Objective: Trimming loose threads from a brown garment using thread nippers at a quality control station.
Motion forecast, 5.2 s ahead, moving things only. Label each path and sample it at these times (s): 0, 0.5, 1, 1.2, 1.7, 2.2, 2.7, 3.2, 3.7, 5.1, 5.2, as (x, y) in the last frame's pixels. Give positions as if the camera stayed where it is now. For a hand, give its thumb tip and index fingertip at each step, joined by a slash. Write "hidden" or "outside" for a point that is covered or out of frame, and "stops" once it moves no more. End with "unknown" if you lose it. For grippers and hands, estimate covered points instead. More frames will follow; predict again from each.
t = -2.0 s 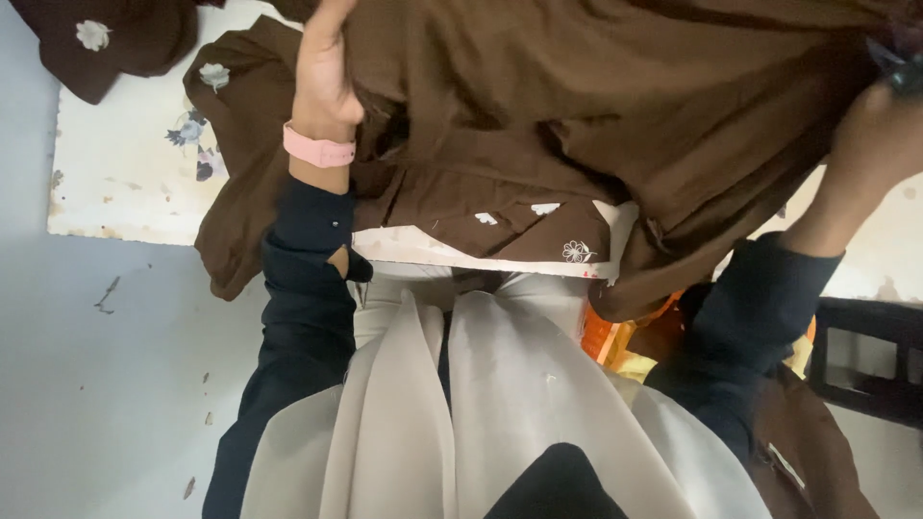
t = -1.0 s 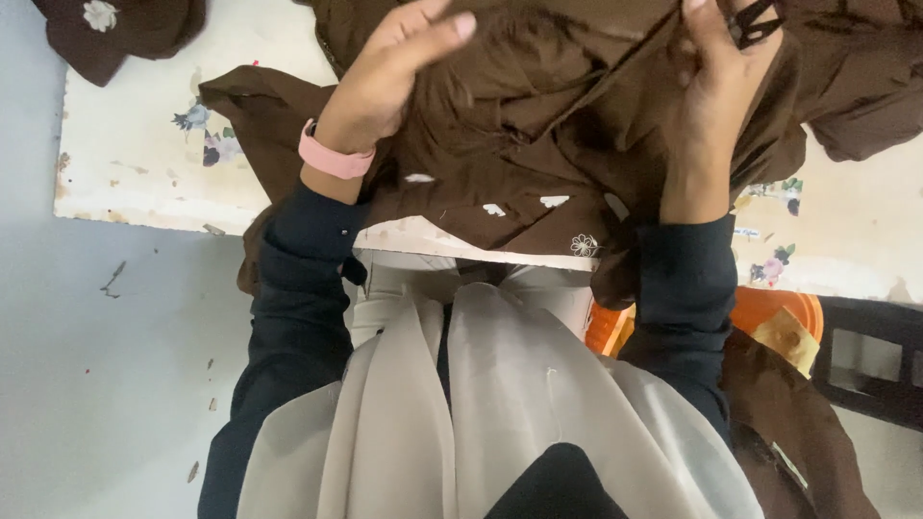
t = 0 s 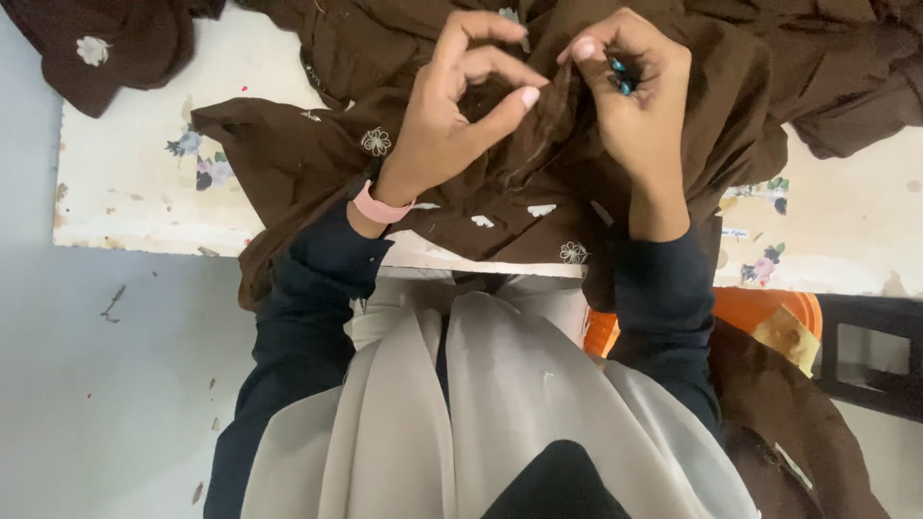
brown garment with white flowers: (541, 123) (537, 119) (525, 116) (526, 115) (524, 121) (523, 118) (514, 113) (504, 115) (502, 114) (516, 130) (516, 129)
teal thread nippers: (620, 74) (659, 94) (602, 119) (589, 105) (572, 99) (582, 137) (537, 144) (560, 88) (549, 81) (587, 103) (585, 118)
left hand: (531, 100)/(520, 52) (519, 78)/(507, 16) (508, 83)/(498, 10) (510, 85)/(499, 6) (508, 88)/(500, 12) (506, 80)/(496, 12) (463, 39)/(465, 10) (449, 36)/(457, 6) (453, 41)/(462, 17) (516, 110)/(452, 89) (510, 102)/(455, 84)
right hand: (572, 40)/(569, 68) (626, 48)/(612, 65) (580, 144)/(609, 110) (574, 103)/(595, 83) (565, 93)/(576, 81) (564, 93)/(549, 103) (575, 84)/(537, 80) (559, 91)/(588, 73) (567, 69)/(576, 74) (545, 86)/(552, 120) (547, 85)/(549, 104)

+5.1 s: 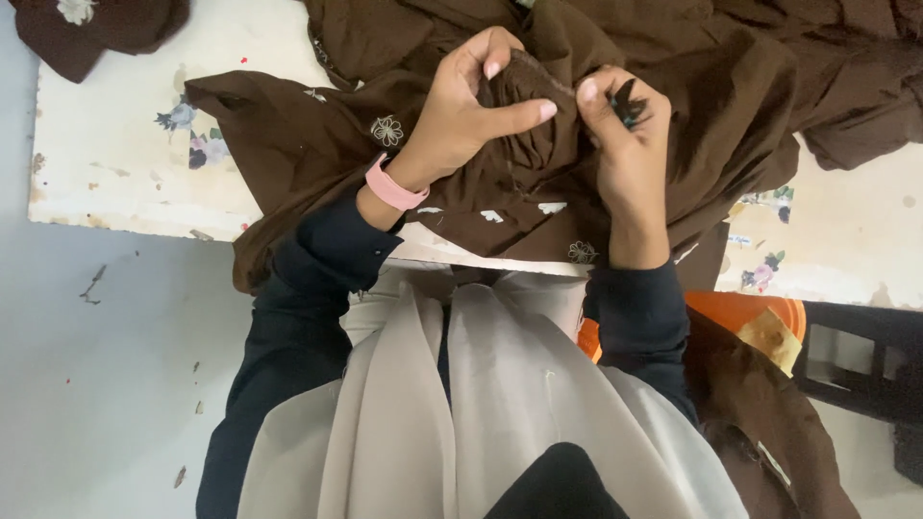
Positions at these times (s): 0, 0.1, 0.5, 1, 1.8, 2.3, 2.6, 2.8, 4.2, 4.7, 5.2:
brown garment with white flowers: (548, 130) (548, 128) (531, 133) (540, 127) (546, 131) (543, 124) (538, 123) (535, 122) (588, 118) (587, 118) (504, 139)
teal thread nippers: (625, 105) (621, 121) (579, 183) (600, 138) (595, 125) (612, 121) (670, 120) (654, 120) (474, 88) (468, 84) (487, 106)
left hand: (552, 108)/(486, 81) (545, 100)/(488, 75) (545, 106)/(495, 83) (539, 96)/(489, 71) (544, 102)/(496, 76) (531, 85)/(488, 59) unknown
right hand: (582, 84)/(585, 120) (584, 83)/(582, 103) (569, 131)/(560, 143) (585, 131)/(600, 129) (580, 118)/(594, 116) (595, 112)/(609, 109) (655, 106)/(682, 83) (630, 111)/(657, 90) (476, 92)/(494, 91) (469, 83)/(491, 91) (498, 93)/(476, 88)

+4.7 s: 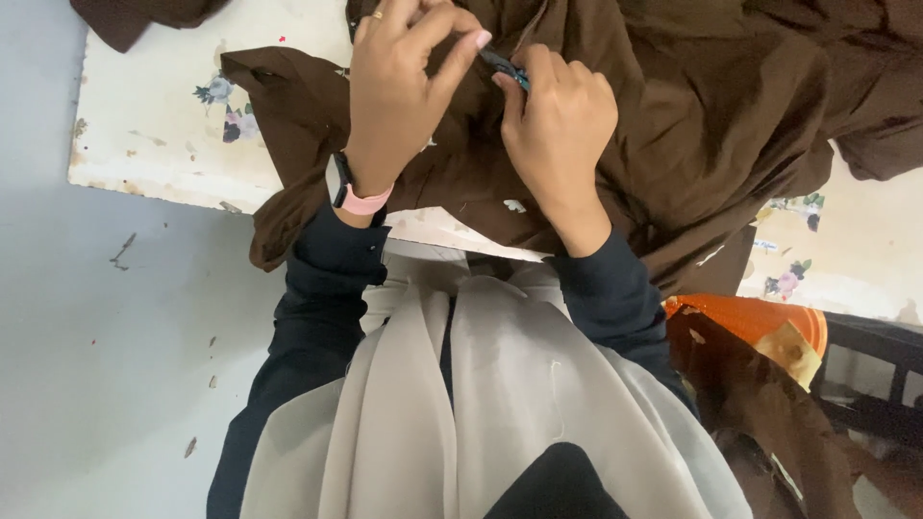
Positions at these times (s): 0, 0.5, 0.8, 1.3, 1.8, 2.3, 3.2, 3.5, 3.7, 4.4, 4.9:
brown garment with white flowers: (627, 101) (538, 123) (566, 95) (581, 112) (585, 115) (587, 118) (560, 124) (572, 114) (593, 120) (607, 154) (602, 113)
teal thread nippers: (506, 68) (522, 92) (530, 162) (567, 188) (633, 166) (611, 166) (612, 177) (625, 213) (690, 187) (742, 98) (629, 152)
left hand: (478, 29)/(467, 37) (413, 31)/(420, 35) (504, 96)/(470, 28) (523, 153)/(502, 84) (528, 157)/(502, 88) (532, 164)/(509, 99) (503, 81)/(503, 105) unknown
right hand: (507, 67)/(529, 76) (534, 80)/(513, 73) (545, 112)/(544, 134) (566, 149)/(566, 140) (599, 185)/(641, 149) (600, 163)/(614, 161) (598, 159)/(591, 165) (582, 207)/(587, 200) (636, 170)/(639, 169) (735, 72)/(706, 53) (712, 96)/(697, 119)

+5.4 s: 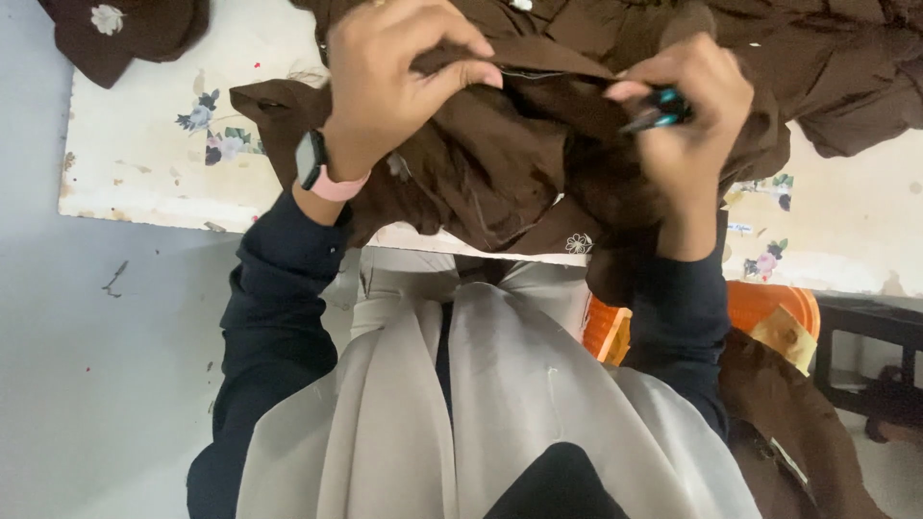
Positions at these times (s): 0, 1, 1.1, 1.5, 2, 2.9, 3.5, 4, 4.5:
brown garment with white flowers: (534, 115) (542, 130) (544, 120) (550, 126) (545, 125) (516, 135) (528, 117) (566, 118) (577, 102)
teal thread nippers: (658, 111) (713, 89) (741, 85) (711, 88) (639, 119) (546, 122) (804, 186) (621, 156) (583, 144)
left hand: (512, 96)/(479, 70) (482, 138)/(454, 111) (472, 107)/(436, 81) (475, 90)/(499, 62) (485, 98)/(511, 72) (482, 110)/(493, 94) (421, 51)/(451, 15) (553, 114)/(517, 108) (550, 125)/(522, 117)
right hand: (654, 95)/(629, 85) (672, 52)/(671, 75) (707, 44)/(704, 61) (683, 49)/(702, 55) (621, 116)/(657, 111) (545, 132)/(579, 121) (804, 162)/(772, 155) (609, 148)/(653, 124) (558, 138)/(585, 130)

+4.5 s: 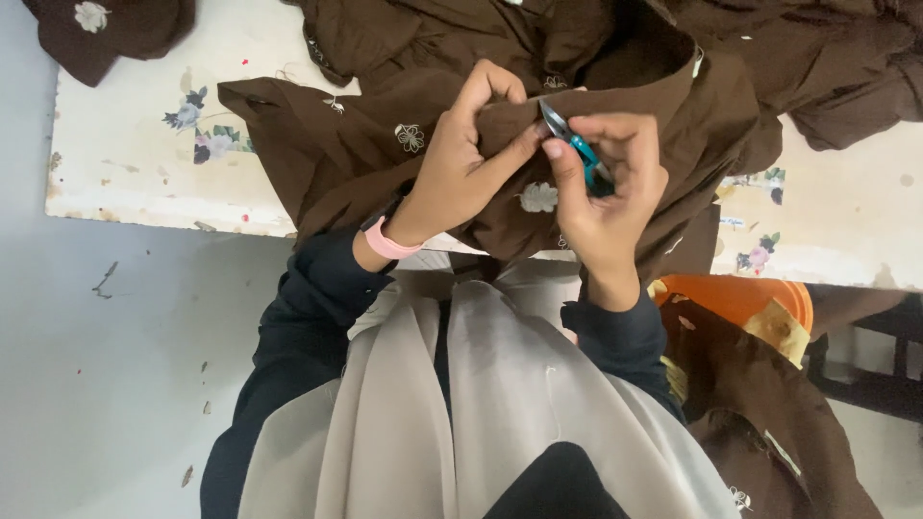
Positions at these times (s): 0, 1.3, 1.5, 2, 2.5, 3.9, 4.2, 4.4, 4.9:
brown garment with white flowers: (570, 104) (552, 123) (555, 124) (549, 126) (548, 125) (537, 104) (564, 112) (551, 114) (548, 124)
teal thread nippers: (577, 146) (598, 172) (594, 170) (603, 168) (602, 170) hidden hidden hidden (626, 194)
left hand: (543, 127)/(515, 118) (516, 154)/(533, 152) (518, 165)/(539, 161) (526, 168)/(544, 176) (515, 170)/(538, 180) outside (368, 3)/outside (410, 59)/(394, 63) (396, 108)/(415, 117)
right hand: (551, 140)/(579, 131) (571, 168)/(602, 145) (564, 171)/(589, 149) (574, 167)/(600, 143) (580, 167)/(596, 148) unknown

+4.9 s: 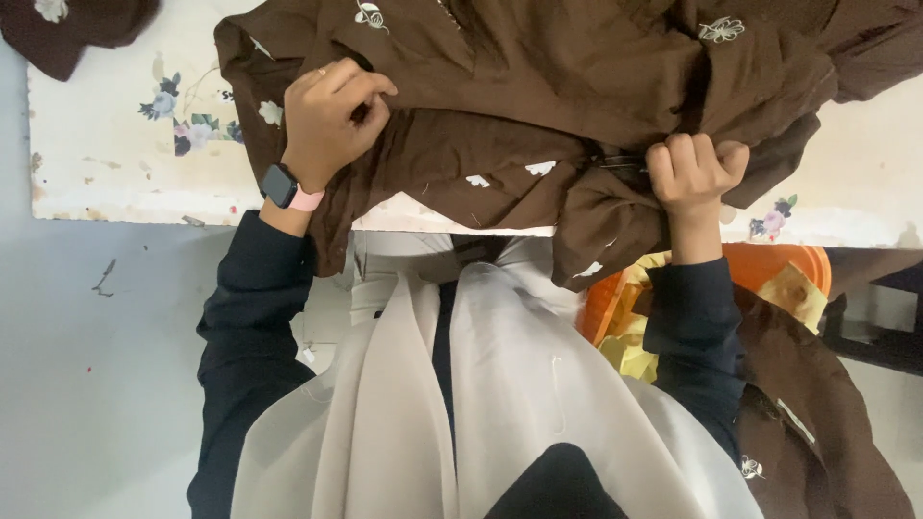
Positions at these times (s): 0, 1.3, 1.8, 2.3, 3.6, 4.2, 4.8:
brown garment with white flowers: (534, 94) (523, 111) (509, 109) (501, 106) (491, 97) (490, 107) (493, 106)
teal thread nippers: (623, 164) (530, 181) (530, 183) (511, 153) (509, 164) (508, 193) (489, 204)
left hand: (367, 86)/(389, 95) (483, 168)/(473, 86) (471, 159)/(454, 65) (473, 162)/(451, 55) (451, 148)/(404, 41) (472, 178)/(419, 118) (405, 121)/(379, 110)
right hand: (697, 151)/(669, 172) (507, 161)/(512, 137) (499, 205)/(507, 182) (506, 145)/(510, 144) (511, 135)/(498, 112) (506, 138)/(510, 144) (459, 185)/(482, 169)

